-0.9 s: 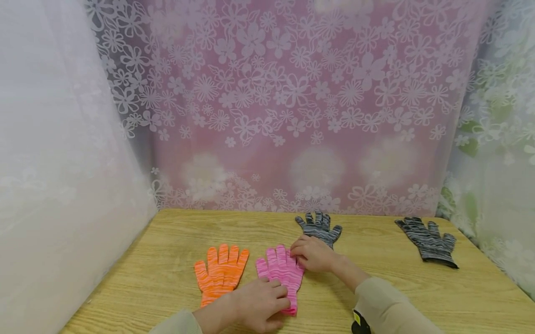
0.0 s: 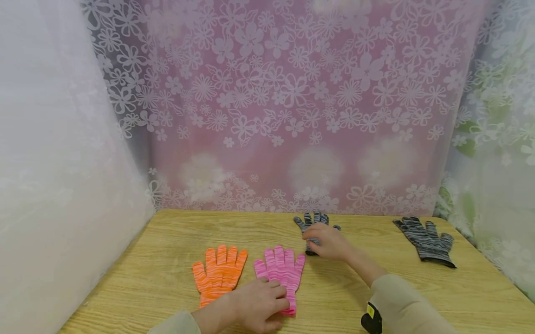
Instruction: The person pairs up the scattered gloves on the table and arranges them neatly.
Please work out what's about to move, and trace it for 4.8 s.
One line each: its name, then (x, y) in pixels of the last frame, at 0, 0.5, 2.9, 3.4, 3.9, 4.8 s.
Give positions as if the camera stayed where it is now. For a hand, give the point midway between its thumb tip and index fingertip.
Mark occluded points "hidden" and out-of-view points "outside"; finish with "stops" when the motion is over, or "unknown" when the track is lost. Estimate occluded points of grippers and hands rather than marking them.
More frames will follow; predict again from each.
grey and black striped knit glove: (427, 241) (427, 241) hidden (424, 240) (417, 237) (381, 267)
left hand: (289, 316) (290, 316) (291, 318) (290, 317) (294, 309) (315, 247)
right hand: (311, 241) (333, 234) unknown

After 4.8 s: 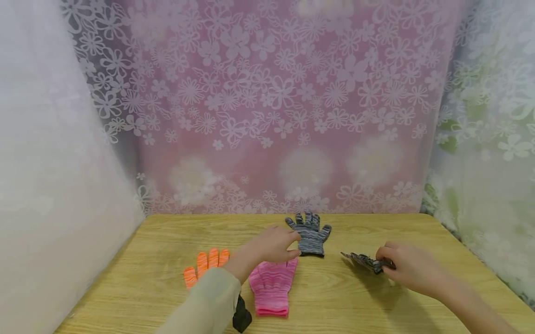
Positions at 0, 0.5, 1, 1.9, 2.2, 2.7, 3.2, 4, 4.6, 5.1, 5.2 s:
grey and black striped knit glove: (369, 263) (361, 270) (366, 271) (346, 269) (346, 271) (351, 276) (349, 278) (354, 286) (354, 286) hidden hidden
grey and black striped knit glove: (309, 236) (309, 236) (311, 234) (311, 222) (311, 221) (316, 224) (325, 227) (348, 235) (360, 271) (347, 269) (347, 269)
left hand: (306, 247) (314, 250) (320, 254) (312, 217) (313, 212) (319, 209) (331, 207) (357, 223) (367, 260) (367, 293) (367, 298)
right hand: (383, 265) (376, 275) (381, 276) (358, 289) (350, 293) (362, 309) (365, 311) (369, 312) (374, 315) (377, 319) (377, 320)

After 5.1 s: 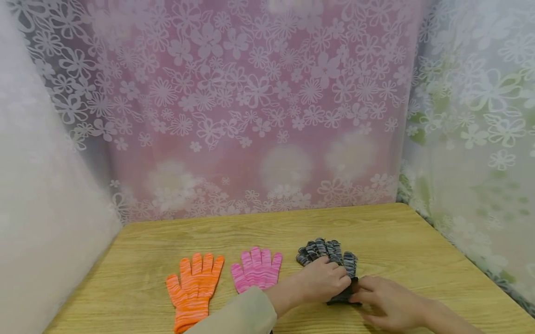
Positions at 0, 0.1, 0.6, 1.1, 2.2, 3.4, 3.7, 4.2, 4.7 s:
left hand: (349, 284) (349, 289) (346, 303) (344, 302) (342, 308) (341, 301) (338, 302) (340, 306) (340, 308)
right hand: (358, 308) (359, 309) (366, 298) (355, 296) (354, 262) (355, 255) (355, 254) (352, 251) (335, 242)

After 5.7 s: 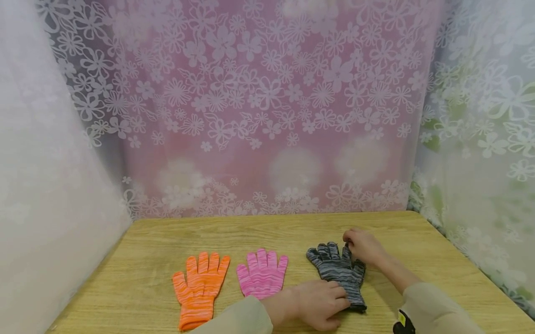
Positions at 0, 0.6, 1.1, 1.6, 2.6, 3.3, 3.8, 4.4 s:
right hand: (351, 242) (349, 247) (343, 242) (336, 244) (335, 241) (337, 248) (337, 253) (328, 250)

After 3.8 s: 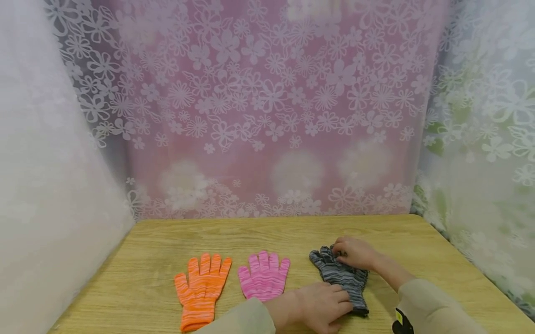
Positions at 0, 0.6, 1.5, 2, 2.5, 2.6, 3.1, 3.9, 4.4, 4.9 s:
left hand: (351, 319) (351, 319) (351, 320) (351, 320) (348, 306) (341, 293) (317, 255) (318, 254) (323, 255) (322, 256)
right hand: (339, 256) (330, 253) (331, 249) (336, 250) (353, 275) (354, 285) (351, 303) stops

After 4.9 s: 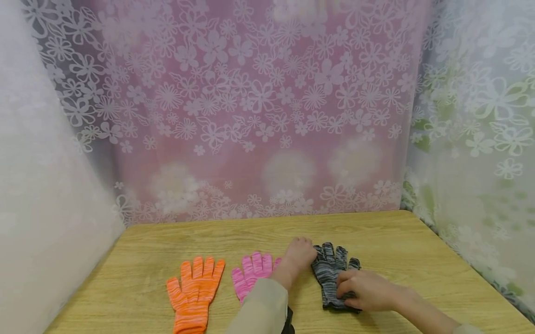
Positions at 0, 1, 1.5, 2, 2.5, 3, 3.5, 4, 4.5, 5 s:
left hand: (314, 254) (325, 290) (325, 290) (326, 292) (339, 307) (343, 311) stops
right hand: (345, 301) (344, 302) (342, 298) (346, 300) (349, 303) (352, 284) (354, 260) (355, 258) (355, 267) (354, 268)

